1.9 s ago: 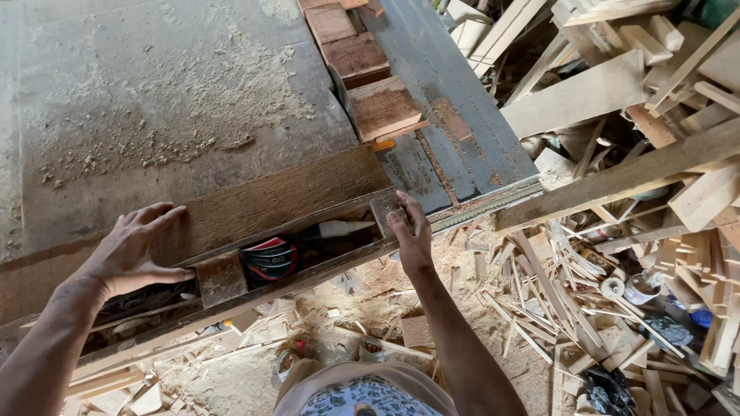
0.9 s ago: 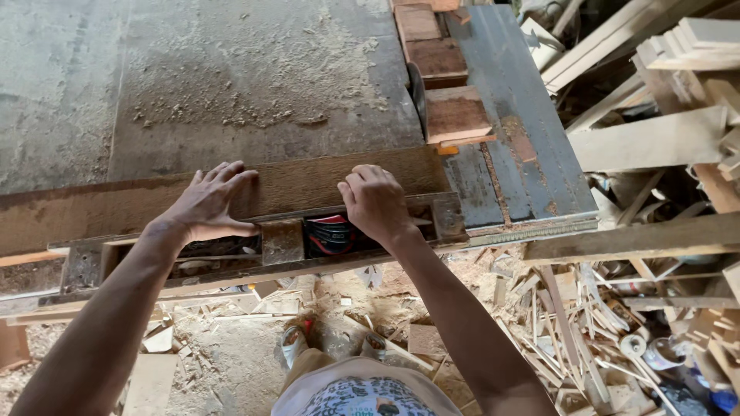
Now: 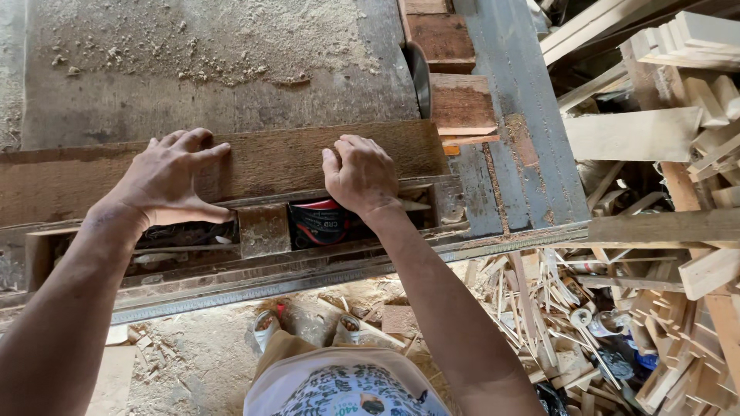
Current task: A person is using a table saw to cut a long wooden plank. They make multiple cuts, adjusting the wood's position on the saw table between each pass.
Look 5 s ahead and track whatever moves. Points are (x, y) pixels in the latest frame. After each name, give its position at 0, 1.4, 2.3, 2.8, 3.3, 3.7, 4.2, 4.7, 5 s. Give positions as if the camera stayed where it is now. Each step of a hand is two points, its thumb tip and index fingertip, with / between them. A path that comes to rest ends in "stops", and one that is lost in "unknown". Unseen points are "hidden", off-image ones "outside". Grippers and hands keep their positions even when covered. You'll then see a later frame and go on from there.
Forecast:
long brown wooden plank: (231, 169) (226, 123) (220, 100) (208, 77) (123, 96) (99, 163) (77, 196) (13, 210) (60, 212)
wooden saw sled with box fence: (265, 229) (258, 177) (252, 152) (249, 122) (255, 143) (266, 209) (267, 243) (249, 261) (218, 268)
left hand: (230, 221)/(229, 145) (226, 170)/(225, 98) (224, 144)/(223, 78) (224, 117)/(219, 52) (228, 134)/(225, 78) (243, 199)/(233, 138) (243, 230)/(229, 166) (240, 237)/(225, 174) (94, 186)/(75, 171)
right hand: (326, 152)/(337, 161) (322, 105)/(333, 119) (319, 85)/(328, 100) (315, 61)/(321, 71) (319, 88)/(321, 70) (327, 143)/(329, 123) (326, 166)/(334, 149) (233, 177)/(223, 144) (171, 211)/(187, 147)

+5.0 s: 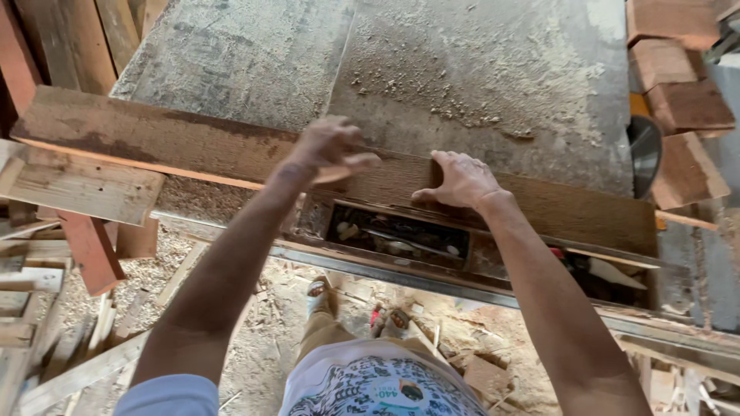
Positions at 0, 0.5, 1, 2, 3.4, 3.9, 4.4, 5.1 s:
long brown wooden plank: (341, 176) (284, 162) (277, 156) outside (326, 118) (279, 100) outside (487, 171)
left hand: (377, 165)/(360, 150) (305, 126)/(279, 149) (251, 118)/(236, 110) (87, 8)/(162, 6) outside unknown
right hand: (417, 198)/(434, 154) (407, 199)/(432, 159) (363, 176)/(399, 160) (316, 18)/outside outside/(313, 5) outside (316, 68)/(263, 38) (392, 221)/(417, 248)

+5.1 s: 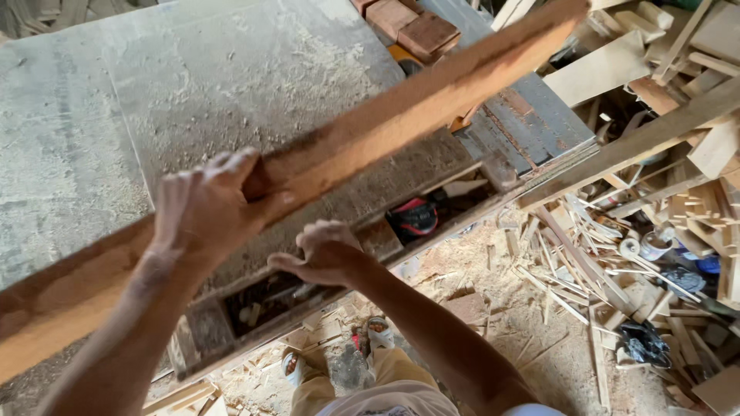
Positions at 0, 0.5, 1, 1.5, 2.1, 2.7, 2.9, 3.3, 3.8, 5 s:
long brown wooden plank: (306, 171) (321, 213) (305, 251) (280, 274) (294, 274) (273, 288) (271, 290) (273, 290) (268, 291) (262, 293)
left hand: (292, 196)/(255, 172) (320, 225)/(308, 211) (291, 217)/(283, 200) (159, 277)/(155, 300) (181, 285)/(159, 321) (192, 284)/(185, 321) (192, 281)/(184, 322) (185, 285)/(180, 324) (137, 309)/(122, 353) (100, 322)/(80, 344)
right hand: (272, 261)/(314, 264) (314, 242)/(314, 239) (341, 202)/(348, 196) (345, 206)/(351, 201) (351, 217)/(360, 213) (351, 218)/(357, 215) (352, 220)/(358, 216) (343, 222)/(352, 219) (306, 240)/(321, 237) (271, 259)/(283, 253)

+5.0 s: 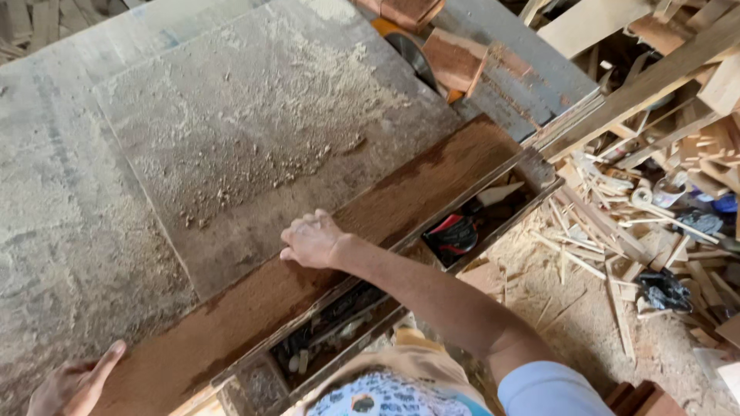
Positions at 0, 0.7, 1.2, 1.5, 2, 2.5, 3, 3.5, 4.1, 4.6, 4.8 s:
long brown wooden plank: (277, 289) (297, 274) (296, 271) (306, 266) (310, 267) (319, 268) (310, 274) (311, 272) (365, 232) (350, 235) (350, 236)
left hand: (126, 336)/(111, 358) (118, 342)/(113, 355) (305, 319)/(266, 244) (373, 293)/(326, 220) (358, 297)/(328, 222) (362, 294)/(327, 227) (370, 283)/(326, 225) (373, 283)/(326, 223) (370, 282)/(334, 217) stops
right hand: (282, 255)/(293, 247) (346, 220)/(358, 200) (348, 218)/(362, 199) (346, 218)/(355, 200) (369, 209)/(363, 181) (426, 269)/(416, 219) (422, 265)/(412, 220) (421, 262)/(415, 220) (427, 255)/(422, 215) (482, 325)/(469, 318) (466, 350)/(465, 348)

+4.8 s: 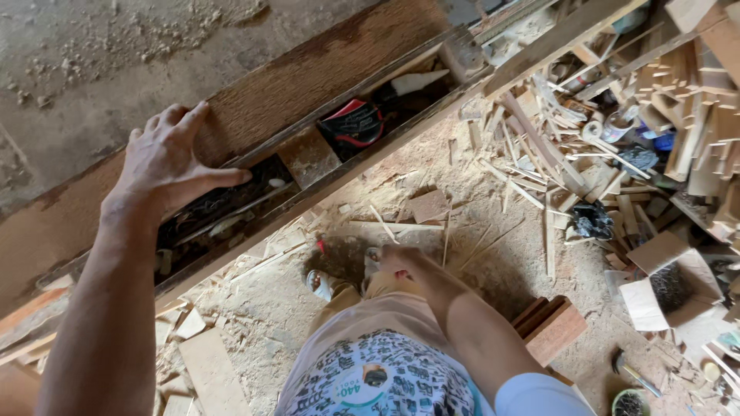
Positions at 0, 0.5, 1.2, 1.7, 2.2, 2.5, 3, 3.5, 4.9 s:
long brown wooden plank: (220, 121) (192, 149) (186, 134) (190, 136) (190, 136) (191, 138) (190, 146) (125, 197) (132, 189)
left hand: (248, 179)/(207, 100) (249, 181)/(205, 102) (250, 184)/(207, 106) (248, 184)/(206, 105) (249, 186)/(207, 105) (247, 187)/(206, 106) (252, 185)/(210, 108) (251, 191)/(200, 114) (256, 184)/(207, 107)
right hand: (387, 267)/(388, 266) (324, 199)/(314, 188) (295, 142)/(304, 108) (295, 142)/(303, 110) (294, 140)/(301, 111) (293, 141)/(302, 111) (295, 143)/(302, 113) (290, 149)/(293, 122) (288, 126)/(292, 107)

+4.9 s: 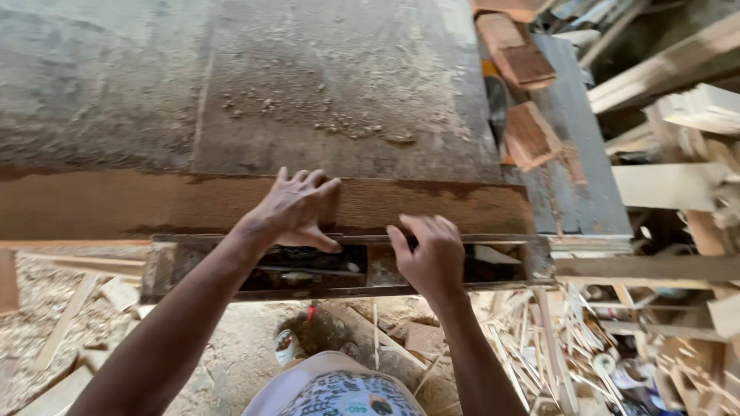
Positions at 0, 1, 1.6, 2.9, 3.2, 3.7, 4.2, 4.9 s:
long brown wooden plank: (254, 206) (181, 210) (227, 207) (337, 126) (338, 115) (336, 98) (333, 78) (221, 134)
wooden saw sled with box fence: (384, 265) (390, 265) (393, 273) (385, 179) (383, 166) (383, 149) (383, 125) (386, 192)
left hand: (336, 255)/(339, 183) (341, 254)/(338, 185) (346, 261)/(350, 200) (337, 170)/(342, 111) (339, 158)/(344, 100) (341, 141)/(344, 87) (345, 116)/(345, 66) (346, 180)/(347, 125)
right hand: (387, 232)/(399, 221) (376, 209)/(390, 178) (397, 269)/(410, 248) (385, 165)/(403, 149) (385, 152)/(403, 136) (384, 134)/(402, 118) (385, 113)/(402, 96) (390, 171)/(402, 163)

